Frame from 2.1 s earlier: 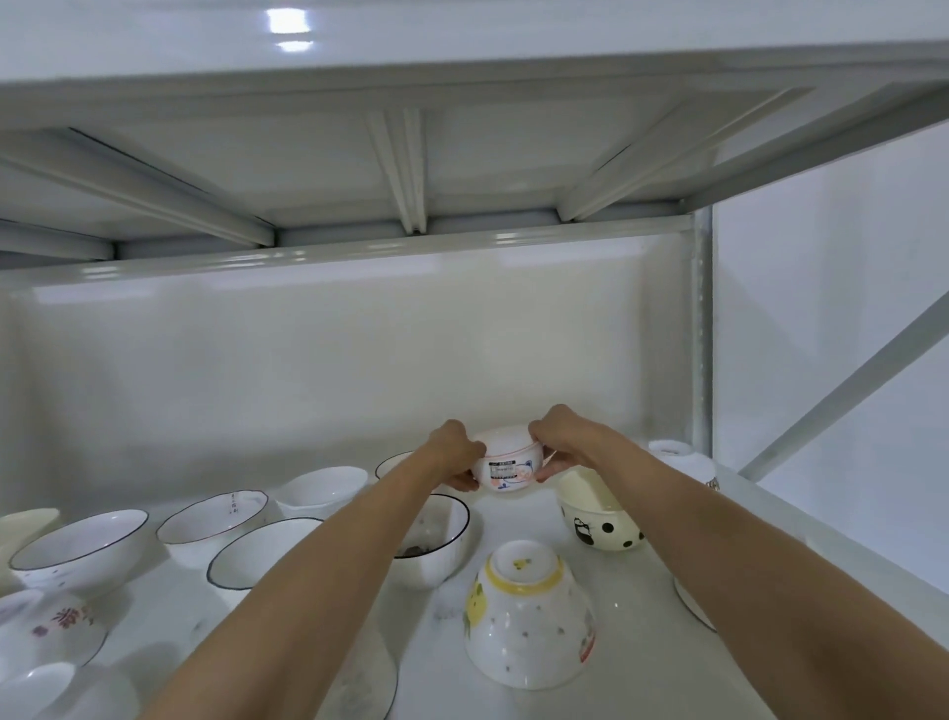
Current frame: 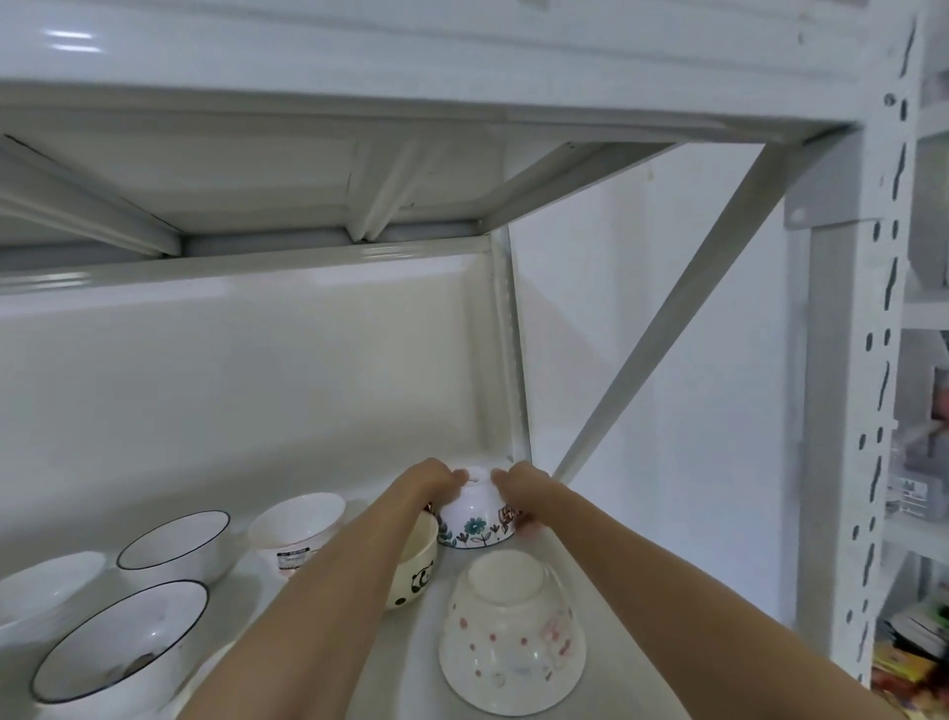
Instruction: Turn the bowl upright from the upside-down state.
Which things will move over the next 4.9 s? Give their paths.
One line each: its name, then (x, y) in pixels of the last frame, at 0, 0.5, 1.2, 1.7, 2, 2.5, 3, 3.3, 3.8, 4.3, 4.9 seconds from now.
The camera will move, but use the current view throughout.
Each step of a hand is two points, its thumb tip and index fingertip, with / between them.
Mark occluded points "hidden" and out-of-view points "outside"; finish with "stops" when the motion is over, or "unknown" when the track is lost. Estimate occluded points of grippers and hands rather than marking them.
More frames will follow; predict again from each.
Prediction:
white bowl with teal flowers: (476, 511) (477, 479) (490, 471) (488, 499) stops
blue-rimmed bowl with pink pattern: (512, 631) (512, 631) (512, 631) (512, 631) (512, 631) (512, 631) (502, 596) (507, 603) (475, 509) (513, 572) (514, 616)
left hand: (464, 470)/(440, 496) (479, 455)/(443, 461) (487, 472)/(466, 440) (432, 494)/(433, 491) (432, 492)/(439, 497) (472, 475)/(462, 489) (496, 564)/(454, 645) (490, 570)/(466, 655) (497, 557)/(405, 501) (527, 664)/(464, 530) (462, 632)/(467, 638)
right hand: (496, 475)/(500, 491) (515, 446)/(505, 463) (522, 462)/(520, 468) (521, 486)/(519, 480) (527, 495)/(522, 492) (527, 487)/(530, 505) (500, 533)/(542, 558) (505, 547)/(540, 573) (545, 450)/(538, 495) (544, 556)/(538, 549) (560, 556)/(528, 537)

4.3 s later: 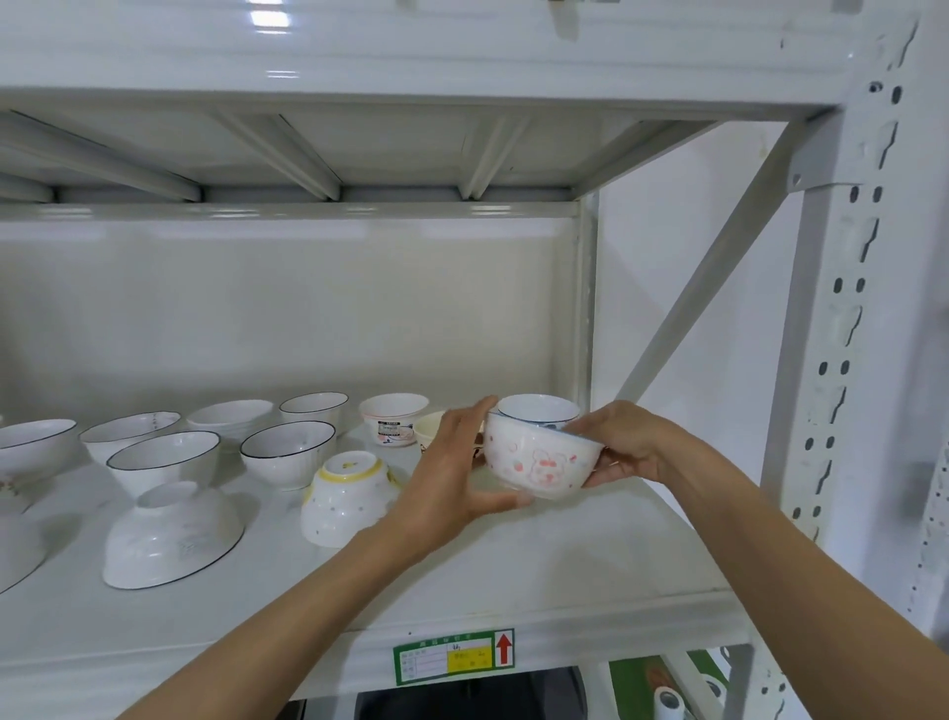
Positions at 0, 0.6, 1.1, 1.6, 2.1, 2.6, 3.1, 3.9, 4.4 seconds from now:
blue-rimmed bowl with pink pattern: (540, 453) (535, 483) stops
white bowl with yellow trim: (350, 499) (350, 499) (350, 499) (369, 501) (366, 483) (352, 441) (360, 479) (353, 489) (353, 489)
left hand: (531, 491)/(504, 400) (493, 475)/(497, 486) (440, 436)/(430, 431) (323, 460)/(293, 516) (323, 450)/(320, 468) (304, 481)/(283, 401) (304, 466)/(319, 491) (264, 449)/(274, 444) (123, 470)/(83, 527)
right hand: (564, 442)/(563, 443) (580, 453)/(559, 439) (530, 398)/(520, 394) (364, 444)/(392, 486) (364, 433)/(384, 476) (383, 398)/(365, 461) (402, 465)/(389, 449) (358, 402)/(362, 406) (194, 467)/(220, 519)

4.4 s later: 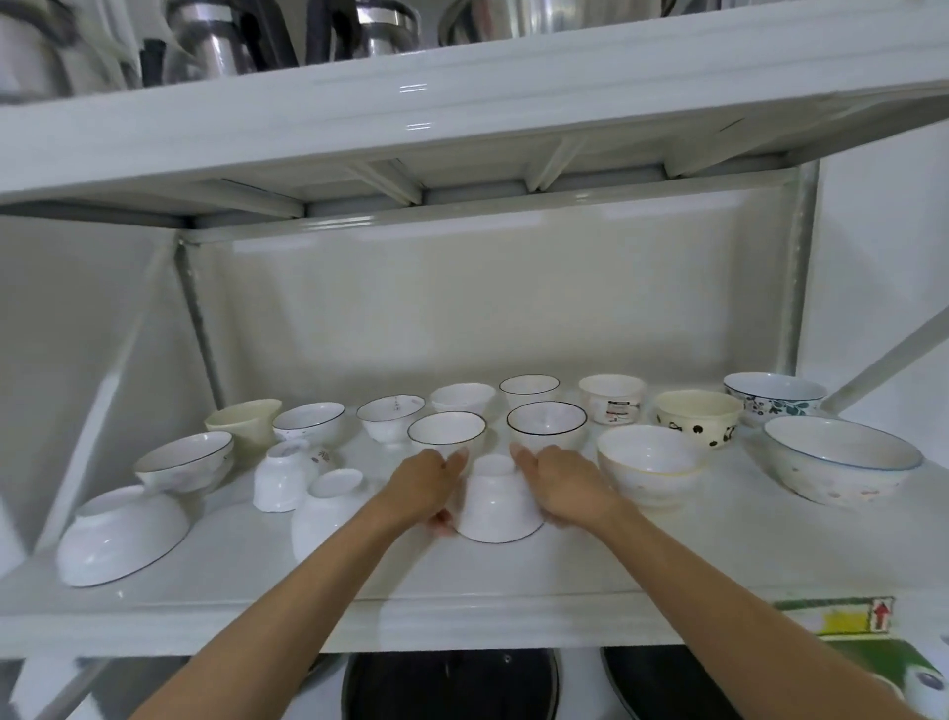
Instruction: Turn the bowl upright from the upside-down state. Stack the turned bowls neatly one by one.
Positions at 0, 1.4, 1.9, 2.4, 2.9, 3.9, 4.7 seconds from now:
white bowl with black rim: (497, 499) (493, 462) (500, 480) stops
dark-rimmed white bowl with sticker: (332, 512) (332, 512) (332, 512) (332, 512) (349, 519) (322, 448) (344, 496)
left hand: (462, 444)/(447, 491) (459, 436)/(465, 466) (456, 478)/(461, 489) (417, 436)/(414, 438) (309, 469)/(307, 524) (311, 487)/(289, 426) (298, 494)/(311, 507)
right hand: (516, 443)/(537, 487) (527, 438)/(513, 452) (549, 452)/(543, 470) (497, 425)/(484, 421) (383, 483)/(384, 473) (368, 396)/(356, 457) (382, 463)/(385, 474)

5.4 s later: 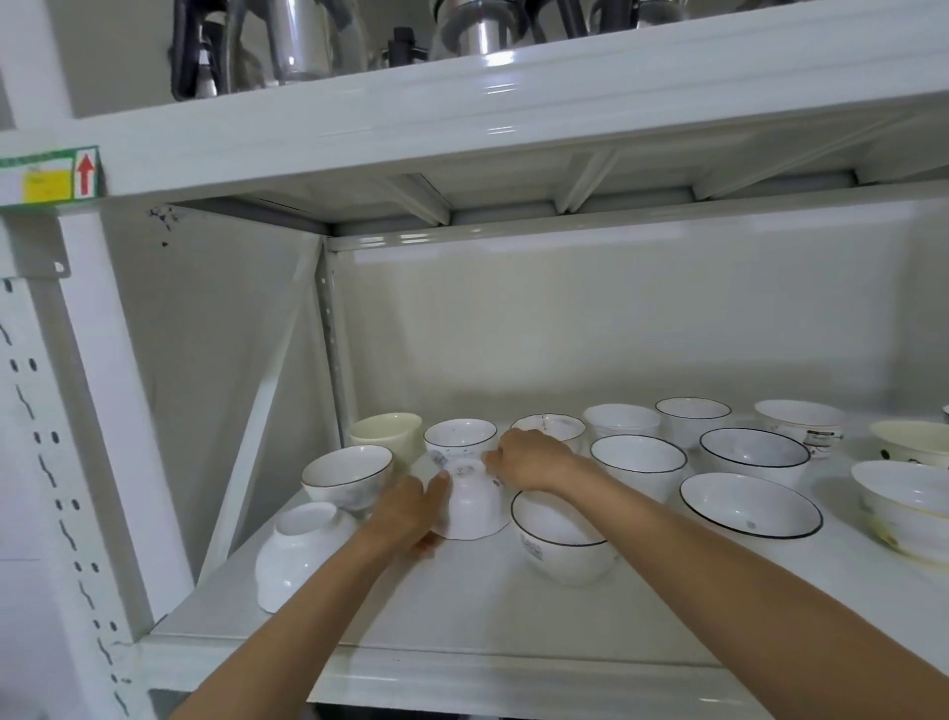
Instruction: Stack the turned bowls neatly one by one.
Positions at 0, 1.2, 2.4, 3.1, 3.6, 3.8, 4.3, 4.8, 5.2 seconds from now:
red-rimmed bowl with red characters: (467, 497) (457, 456) (454, 494) stops
brown-rimmed bowl with blue flower: (302, 552) (302, 552) (302, 552) (313, 557) (307, 537) (297, 502) (315, 502) (325, 541) (330, 538)
left hand: (444, 470)/(435, 513) (453, 490)/(425, 422) (404, 463)/(399, 456) (275, 502)/(268, 567) (275, 492)/(272, 520) (278, 477)/(262, 484) (302, 552)/(278, 469) (275, 515)/(291, 542) (272, 525)/(295, 533)
right hand: (493, 453)/(505, 467) (488, 411)/(489, 449) (483, 431)/(479, 434) (331, 493)/(354, 528) (327, 470)/(351, 518) (333, 434)/(341, 477) (364, 462)/(354, 495) (386, 509)/(355, 516) (380, 514)/(374, 521)

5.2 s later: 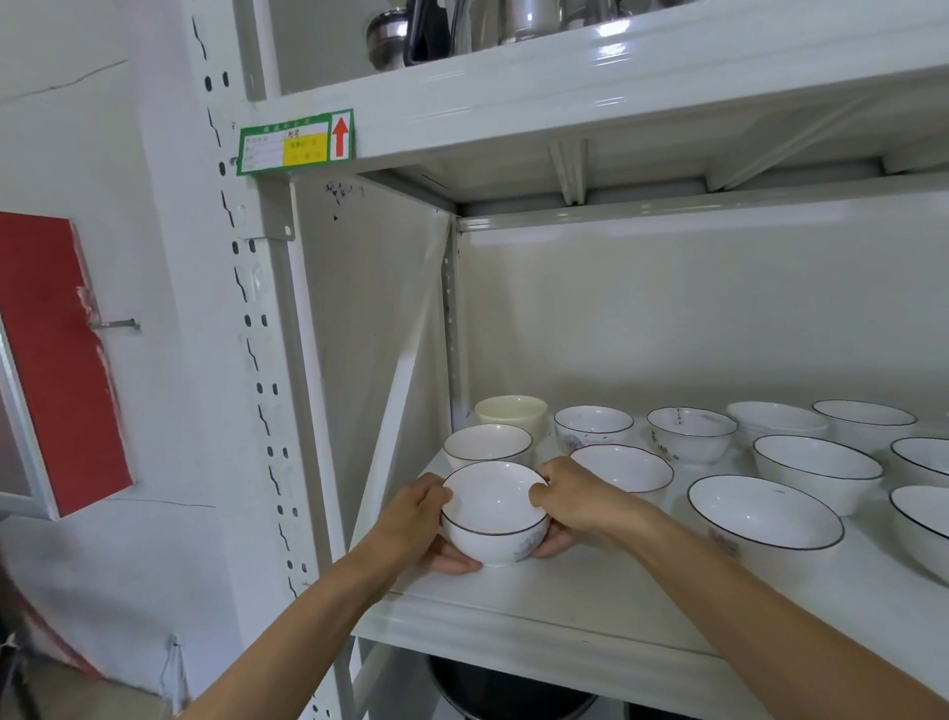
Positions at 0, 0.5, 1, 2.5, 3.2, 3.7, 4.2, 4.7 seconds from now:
brown-rimmed bowl with blue flower: (494, 511) (503, 406) (505, 357) (516, 392) stops
brown-rimmed bowl with faint pattern: (488, 444) (488, 444) (488, 444) (488, 444) (493, 445) (498, 385) (510, 370) (511, 383)
left hand: (442, 491)/(458, 501) (460, 411)/(472, 394) (457, 364)/(463, 364) (476, 403)/(476, 404) (471, 441)/(453, 464) (460, 377)/(460, 391) (472, 373)/(479, 373) (475, 383)/(477, 391)
right hand: (540, 492)/(528, 499) (543, 395)/(528, 394) (533, 355)/(523, 357) (546, 394)/(543, 391) (510, 428)/(535, 434) (533, 381)/(525, 384) (549, 363)/(535, 371) (546, 385)/(546, 383)

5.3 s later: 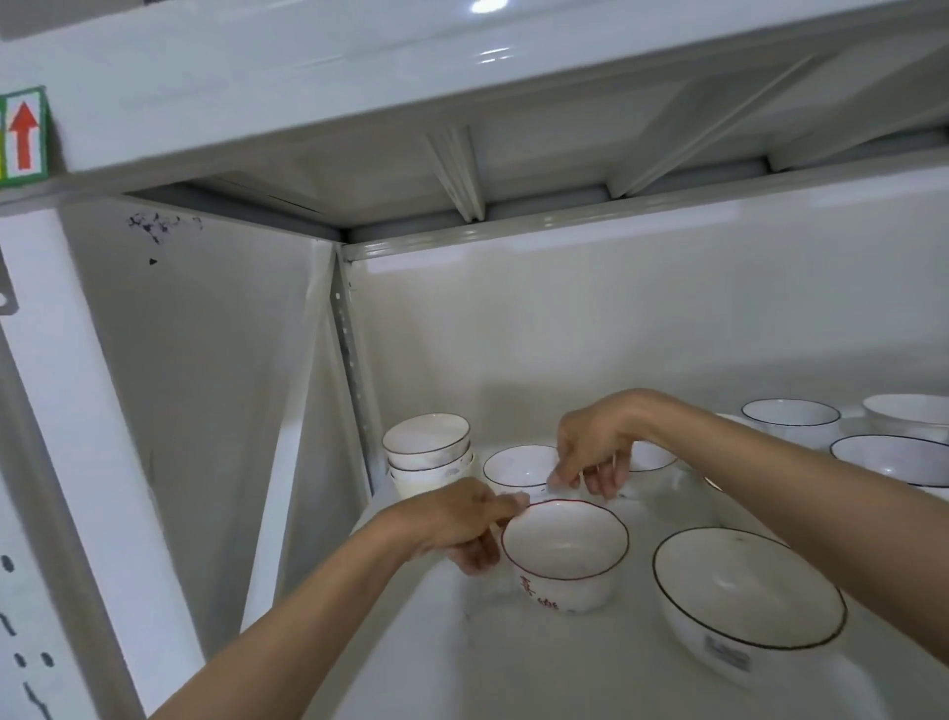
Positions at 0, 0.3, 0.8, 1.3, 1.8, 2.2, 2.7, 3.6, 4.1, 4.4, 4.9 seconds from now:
dark-rimmed white bowl with sticker: (746, 601) (746, 601) (746, 601) (746, 601) (746, 601) (746, 601) (823, 635) (544, 423) (521, 443) (521, 449) (526, 450)
red-rimmed bowl with red characters: (565, 554) (569, 553) (533, 426) (529, 452) (529, 461) (537, 477) stops
left hand: (529, 496)/(512, 535) (533, 561)/(547, 567) (504, 427)/(505, 444) (498, 471)/(508, 475) (486, 475)/(489, 495) (648, 513)/(626, 556) (703, 577)/(685, 614) (517, 417)/(513, 433) (494, 440)/(489, 458) (493, 443)/(493, 470) (645, 481)/(640, 500)
right hand: (551, 483)/(579, 487) (609, 537)/(595, 546) (568, 410)/(563, 413) (576, 436)/(558, 443) (577, 447)/(568, 453) (598, 456)/(623, 472) (742, 562)/(758, 574) (579, 399)/(575, 411) (568, 426)/(559, 425) (567, 426)/(568, 435) (673, 427)/(676, 440)

